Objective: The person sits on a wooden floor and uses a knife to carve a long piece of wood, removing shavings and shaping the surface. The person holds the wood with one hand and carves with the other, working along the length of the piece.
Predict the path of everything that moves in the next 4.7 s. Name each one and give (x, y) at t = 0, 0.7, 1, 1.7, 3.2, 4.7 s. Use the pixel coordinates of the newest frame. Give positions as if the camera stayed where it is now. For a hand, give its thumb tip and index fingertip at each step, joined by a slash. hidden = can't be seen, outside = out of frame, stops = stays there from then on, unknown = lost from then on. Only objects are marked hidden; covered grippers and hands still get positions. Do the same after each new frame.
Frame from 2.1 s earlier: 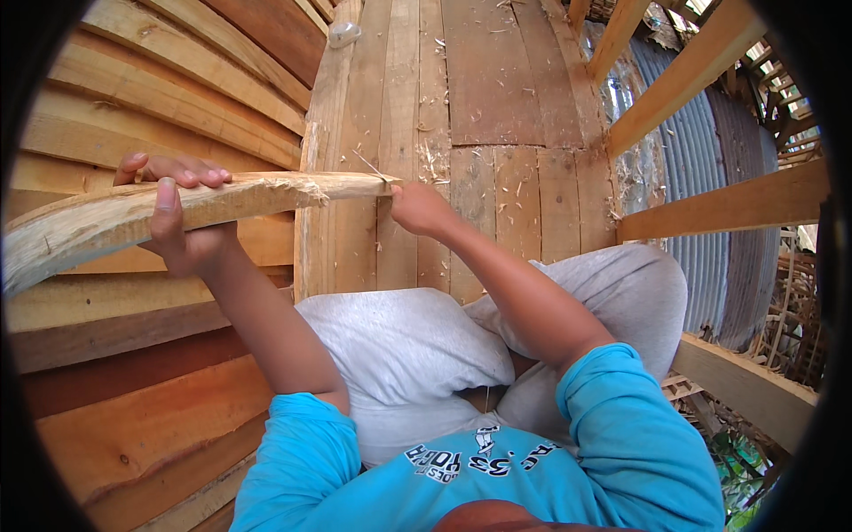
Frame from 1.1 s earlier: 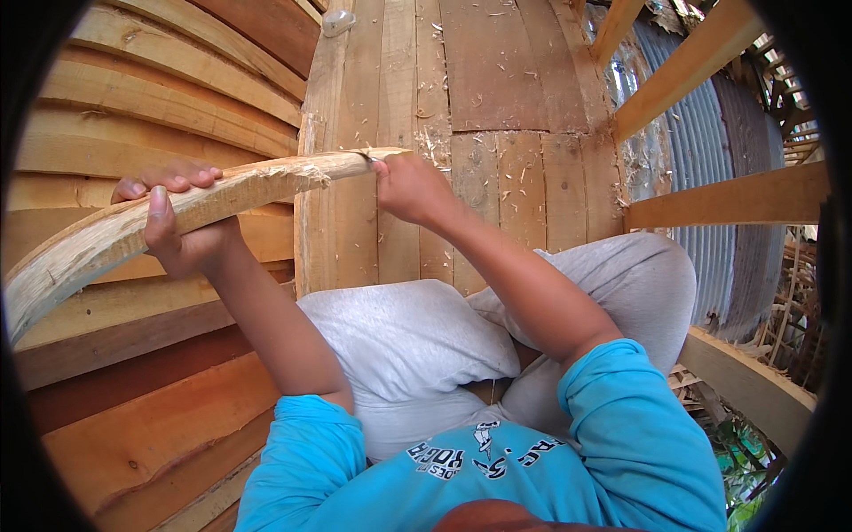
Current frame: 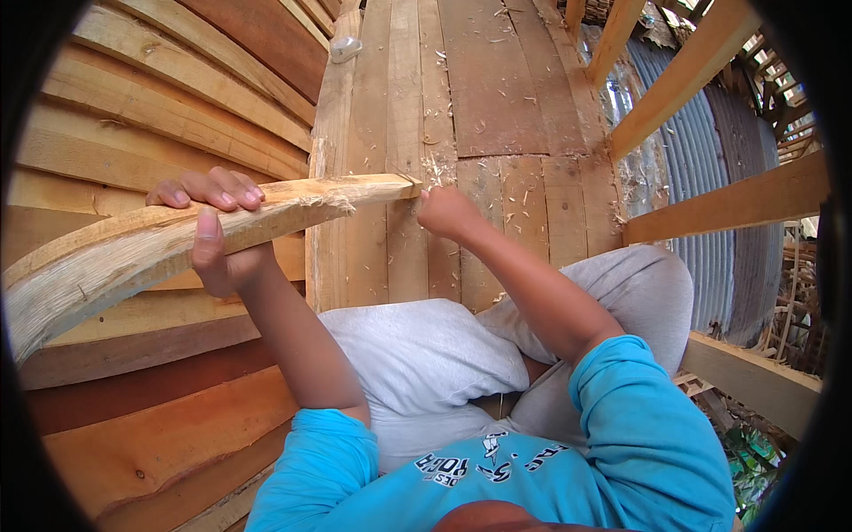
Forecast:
carving knife: (411, 181) (375, 186) (387, 181) (362, 189) (381, 175) (423, 199)
left hand: (209, 224)/(178, 197) (194, 210)/(172, 205) (192, 203)/(172, 204) (190, 205)/(172, 206) (182, 204)/(169, 207) (193, 214)/(172, 196)
right hand: (413, 198)/(423, 214) (380, 196)/(393, 215) (392, 193)/(405, 212) (383, 193)/(396, 214) (397, 192)/(408, 208) (422, 202)/(431, 211)

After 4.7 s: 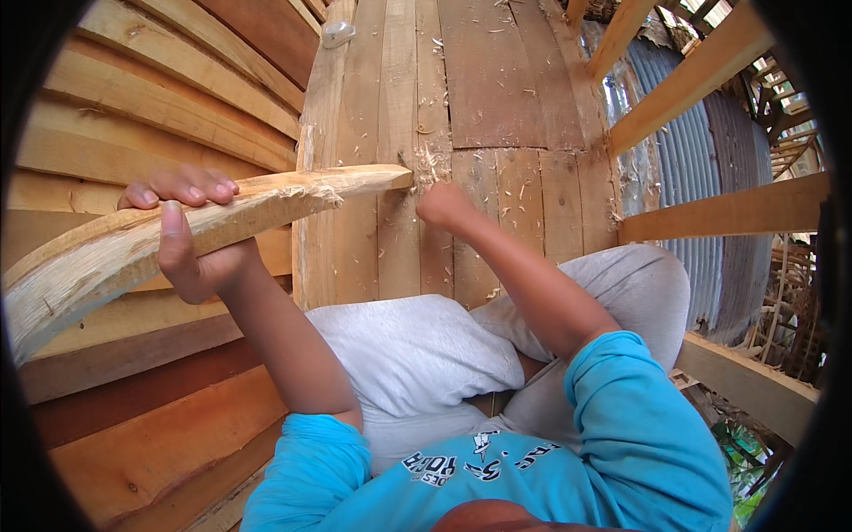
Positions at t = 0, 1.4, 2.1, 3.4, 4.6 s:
long piece of wood: (224, 217) (215, 212) (209, 211) (205, 216) (222, 214)
carving knife: (415, 190) (338, 171) (330, 177) (346, 168) (401, 168)
left hand: (170, 209)/(147, 189) (154, 194)/(146, 204) (145, 197)/(154, 209) (158, 194)/(160, 205) (166, 214)/(148, 194)
right hand: (414, 193)/(423, 203) (360, 187)/(373, 204) (360, 187)/(375, 206) (374, 181)/(384, 204) (402, 179)/(413, 201)

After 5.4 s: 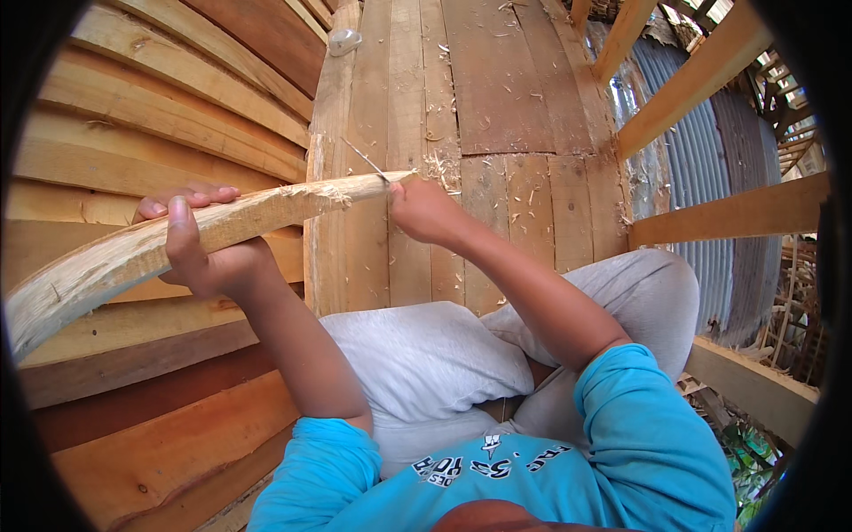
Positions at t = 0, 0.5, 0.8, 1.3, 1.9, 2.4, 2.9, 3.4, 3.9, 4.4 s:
long piece of wood: (229, 219) (229, 218) (233, 215) (216, 229) (188, 252) (177, 270) (175, 269) (180, 273) (187, 271) (195, 270)
carving knife: (378, 172) (419, 169) (434, 179) (431, 137) (404, 227) (429, 209) (432, 187) (454, 176) (549, 144) (591, 147)
left hand: (174, 205)/(166, 204) (170, 202)/(157, 202) (164, 202)/(160, 200) (144, 224)/(142, 231) (131, 237)/(121, 246) (128, 250)/(126, 252) (129, 246)/(121, 256) (131, 247)/(125, 255) stops
right hand: (399, 184)/(412, 209) (420, 183)/(431, 203) (436, 195)/(439, 202) (457, 175)/(465, 165) (439, 242)/(424, 220) (461, 235)/(444, 208) (467, 211)/(452, 184) (490, 200)/(475, 169) (546, 172)/(548, 166) (561, 177)/(568, 169)

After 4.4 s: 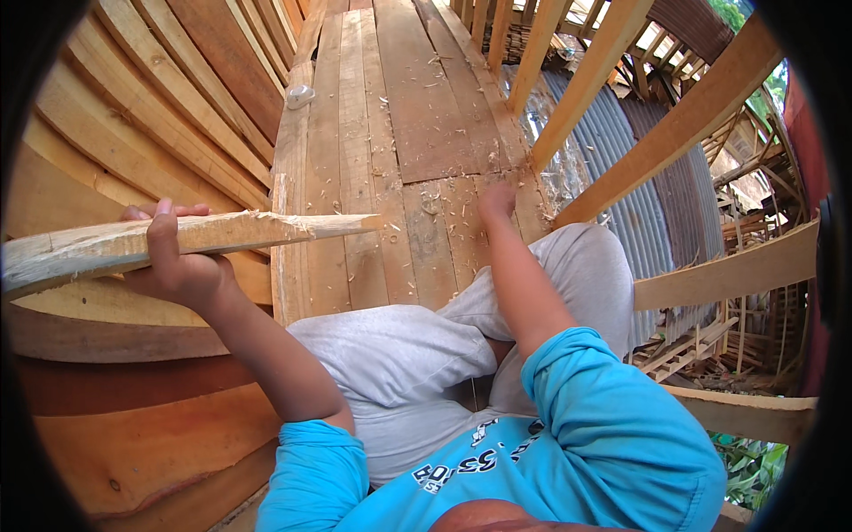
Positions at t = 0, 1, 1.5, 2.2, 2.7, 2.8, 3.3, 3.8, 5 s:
long piece of wood: (206, 234) (209, 233) (218, 230) (220, 221) (220, 224) (221, 225) (211, 234) (198, 236) (204, 221)
carving knife: (503, 166) (454, 189) (495, 155) (442, 149) (428, 172) (491, 155) (404, 239) (395, 208) (395, 172)
left hand: (161, 205)/(145, 210) (166, 204)/(149, 210) (181, 196)/(163, 202) (195, 187)/(176, 194) (195, 186)/(176, 190) (194, 188)/(172, 185) (177, 195)/(167, 204) (182, 197)/(162, 200) (193, 188)/(174, 188)
right hand: (482, 196)/(487, 189) (479, 195)/(480, 186) (485, 180)/(491, 177) (461, 166)/(466, 156) (447, 188)/(443, 177) (485, 180)/(488, 170) (434, 234)/(420, 227) (419, 215)/(416, 208) (416, 187)/(416, 173)

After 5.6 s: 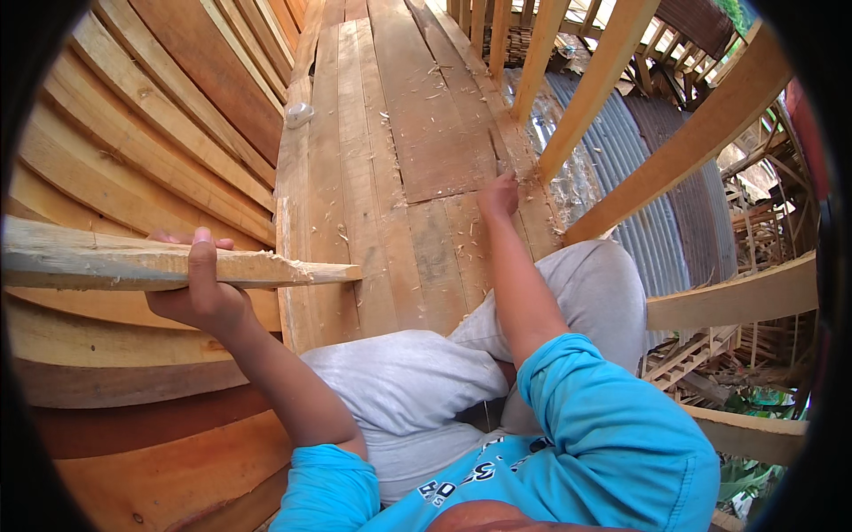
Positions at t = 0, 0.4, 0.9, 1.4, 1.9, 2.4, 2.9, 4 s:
long piece of wood: (210, 267) (205, 247) (206, 232) (209, 237) (208, 243) (217, 246) stops
carving knife: (497, 157) (391, 197) (377, 236) (333, 222) (353, 225) (314, 234) (332, 233) (334, 228)
left hand: (199, 230)/(182, 240) (205, 214)/(188, 222) (218, 199)/(199, 205) (205, 206)/(194, 221) (182, 216)/(177, 226) (183, 222)/(176, 229) stops
right hand: (492, 181)/(502, 179) (403, 210)/(407, 224) (385, 244)/(392, 263) (350, 237)/(362, 259) (364, 234)/(376, 258) (330, 238)/(351, 265) (344, 237)/(358, 260) (350, 236)/(362, 259)

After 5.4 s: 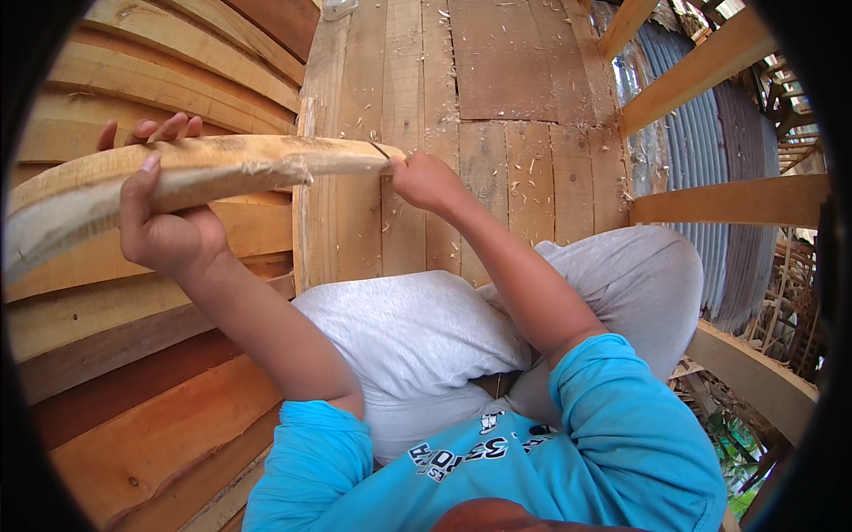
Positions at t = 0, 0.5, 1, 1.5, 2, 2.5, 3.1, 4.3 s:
carving knife: (381, 150) (357, 127) (357, 133) (375, 130) (400, 121) (401, 125) (412, 130) (340, 131)
left hand: (145, 161)/(119, 134) (151, 182)/(115, 170) (175, 156)/(135, 147) (174, 156)/(140, 155) (168, 162)/(140, 162) (164, 158)/(140, 165) (163, 165)/(139, 167) (162, 160)/(141, 177)
right hand: (396, 160)/(406, 184) (385, 138)/(396, 159) (384, 139)/(391, 169) (391, 142)/(399, 167) (410, 139)/(417, 164) (411, 143)/(416, 166) (417, 144)/(422, 167) (374, 138)/(380, 161)

